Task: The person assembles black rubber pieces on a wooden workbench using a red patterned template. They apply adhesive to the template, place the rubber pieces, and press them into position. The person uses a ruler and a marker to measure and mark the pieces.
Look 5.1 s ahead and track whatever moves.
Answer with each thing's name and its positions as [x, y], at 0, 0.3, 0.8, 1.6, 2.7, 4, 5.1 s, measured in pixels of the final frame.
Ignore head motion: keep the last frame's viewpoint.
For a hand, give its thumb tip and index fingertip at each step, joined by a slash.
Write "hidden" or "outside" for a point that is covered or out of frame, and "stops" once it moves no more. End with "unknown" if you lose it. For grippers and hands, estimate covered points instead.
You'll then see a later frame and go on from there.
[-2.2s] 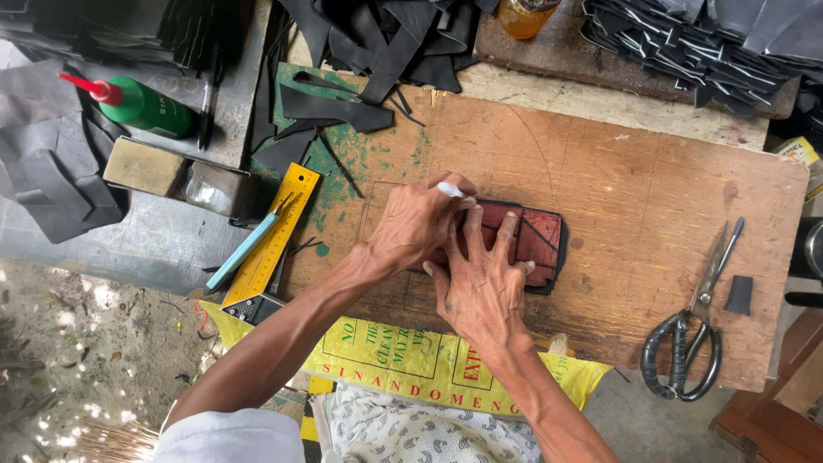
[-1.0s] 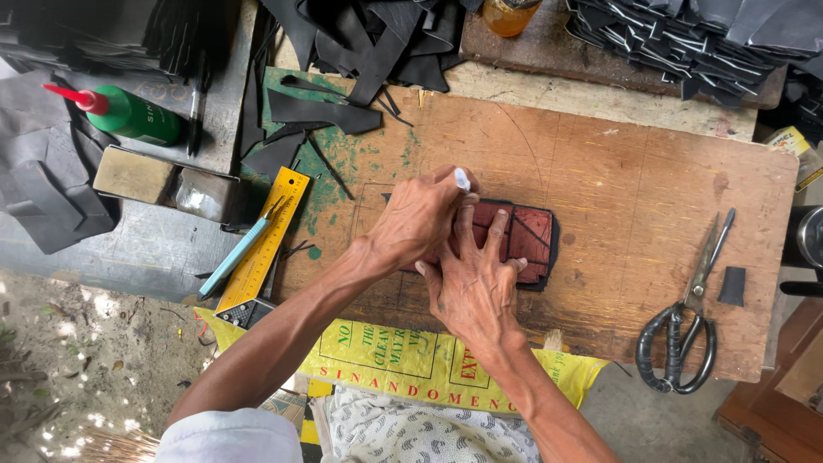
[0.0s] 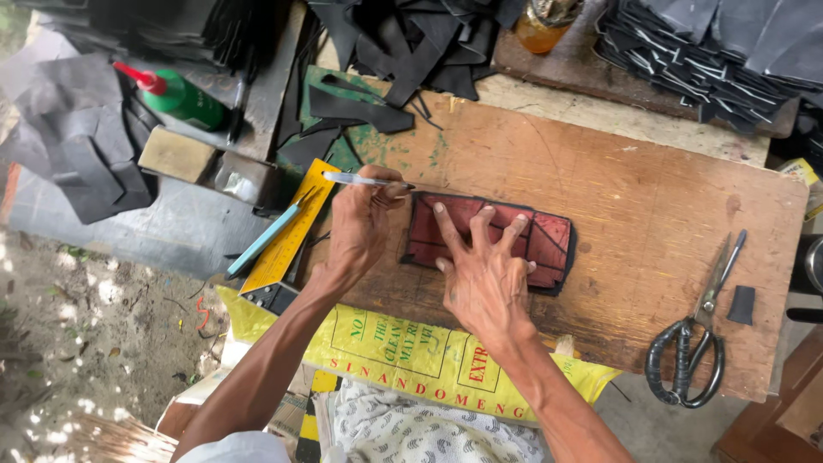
white marker pen: [365, 181] [397, 182] [403, 197] [398, 202] [394, 219] [401, 247] [395, 237]
left hand: [392, 186]/[400, 175] [415, 190]/[417, 185] [414, 200]/[415, 191] [407, 208]/[410, 201] [400, 237]/[404, 232] [402, 254]/[409, 246] [408, 254]/[406, 248]

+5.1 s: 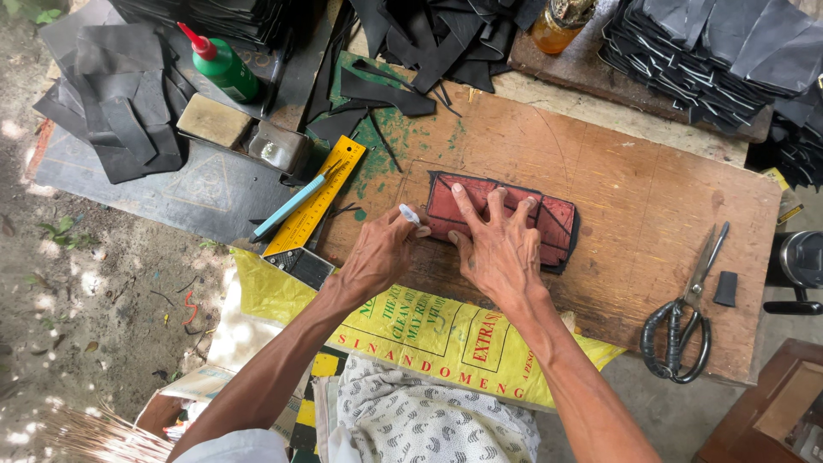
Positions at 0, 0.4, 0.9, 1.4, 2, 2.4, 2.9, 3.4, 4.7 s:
white marker pen: [410, 215] [429, 227] [420, 208] [448, 227] [459, 222] [467, 227] [461, 222] [465, 221] [500, 273]
left hand: [422, 232]/[421, 226] [426, 239]/[432, 233] [412, 234]/[429, 222] [424, 239]/[446, 227] [438, 239]/[449, 227] [458, 248]/[467, 236] [450, 248]/[458, 231] [455, 249]/[464, 233] [488, 273]/[509, 259]
right hand: [454, 239]/[458, 186] [457, 238]/[462, 187] [455, 238]/[467, 191] [459, 238]/[469, 191] [472, 238]/[472, 193] [489, 244]/[483, 198] [488, 244]/[489, 204] [499, 248]/[494, 212] [519, 254]/[500, 236]

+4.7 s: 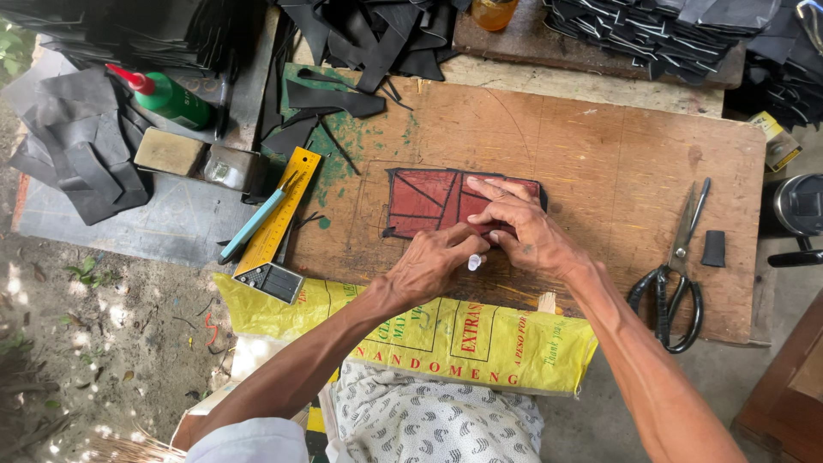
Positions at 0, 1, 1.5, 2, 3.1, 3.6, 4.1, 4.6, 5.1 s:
white marker pen: [476, 261] [493, 268] [495, 274] [493, 272] [475, 236] [469, 233] [474, 243] [459, 242] [516, 178]
left hand: [465, 263]/[483, 245] [500, 268]/[514, 252] [505, 272]/[521, 255] [510, 268]/[522, 254] [483, 250]/[486, 241] [473, 251]/[482, 239] [465, 252]/[485, 240] [443, 255]/[462, 242] [509, 212]/[532, 202]
right hand: [497, 239]/[474, 223] [506, 239]/[474, 214] [505, 239]/[475, 215] [506, 239]/[476, 217] [492, 239]/[476, 220] [496, 243]/[475, 224] [496, 244]/[476, 225] [496, 246]/[476, 225] [453, 240]/[451, 210]

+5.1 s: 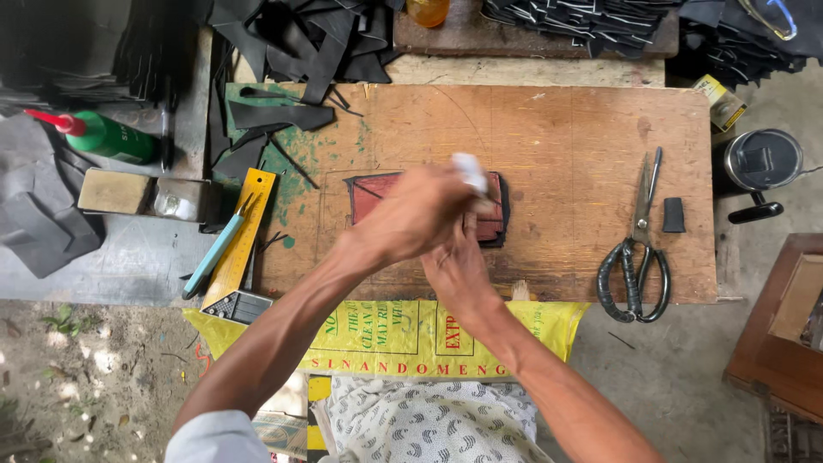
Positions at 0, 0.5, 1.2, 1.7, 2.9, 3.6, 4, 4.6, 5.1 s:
white marker pen: [471, 174] [536, 239] [543, 232] [538, 170] [299, 160] [298, 162] stops
red patterned template: [426, 210] [426, 210] [426, 210] [426, 210] [429, 205] [608, 134] [613, 168] [594, 175] [594, 175]
left hand: [468, 209]/[489, 196] [492, 222]/[516, 221] [494, 224]/[524, 221] [499, 199]/[514, 197] [328, 187]/[309, 201] [338, 183]/[312, 198] [318, 184]/[297, 183] [379, 154]/[386, 156] [419, 182]/[420, 166]
right hand: [423, 241]/[417, 211] [429, 236]/[429, 196] [428, 240]/[427, 199] [435, 251]/[424, 219] [437, 229]/[436, 168] [624, 134]/[635, 113] [621, 180]/[655, 141] [486, 180]/[486, 167] [445, 203]/[456, 167]

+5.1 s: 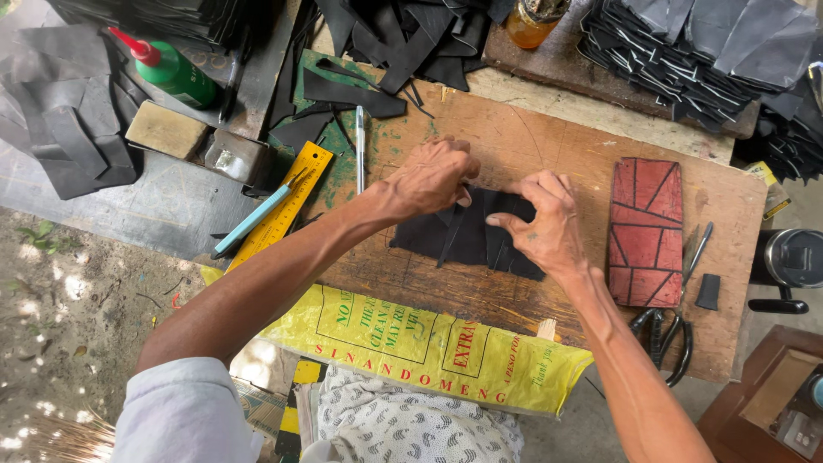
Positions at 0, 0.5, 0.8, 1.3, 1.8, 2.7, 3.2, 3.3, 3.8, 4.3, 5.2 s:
black rubber patchwork panel: [471, 231] [468, 230] [469, 229] [469, 229] [469, 229] [748, 33] [693, 37] [687, 43] [687, 45] [701, 21] [701, 21]
left hand: [462, 194]/[467, 179] [461, 190]/[466, 176] [433, 208]/[439, 186] [454, 199]/[450, 180] [453, 198]/[454, 181] outside outside outside outside outside [625, 72]/[668, 19]
right hand: [487, 223]/[507, 190] [485, 222]/[502, 190] [485, 224]/[493, 188] [480, 218]/[494, 192] [480, 216]/[495, 192] outside [729, 4]/outside [715, 12]/outside [710, 15]/outside outside [745, 109]/[767, 65]

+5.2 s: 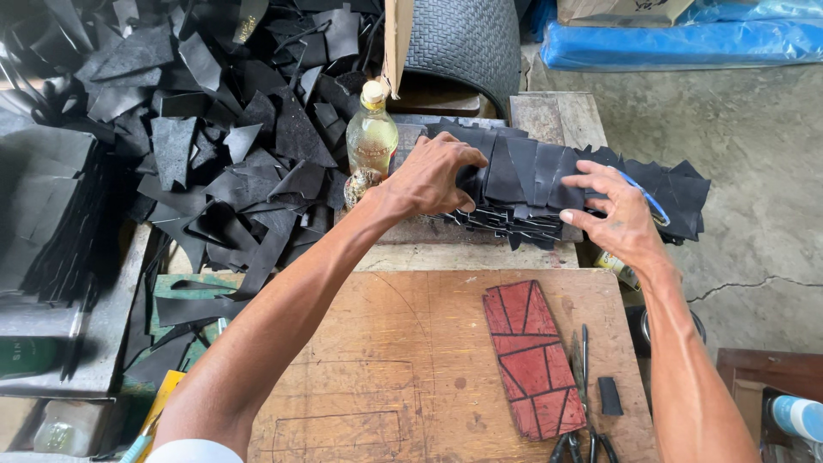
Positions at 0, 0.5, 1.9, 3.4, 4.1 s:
black rubber patchwork panel: hidden hidden hidden outside [394, 367]
left hand: [465, 209]/[481, 165] [461, 188]/[485, 158] [504, 187]/[507, 159] [8, 119]/[2, 115] outside/[393, 437]
right hand: [566, 217]/[566, 182] [511, 217]/[513, 183] [554, 185]/[558, 158] [362, 349]/[359, 340] [489, 334]/[483, 312]

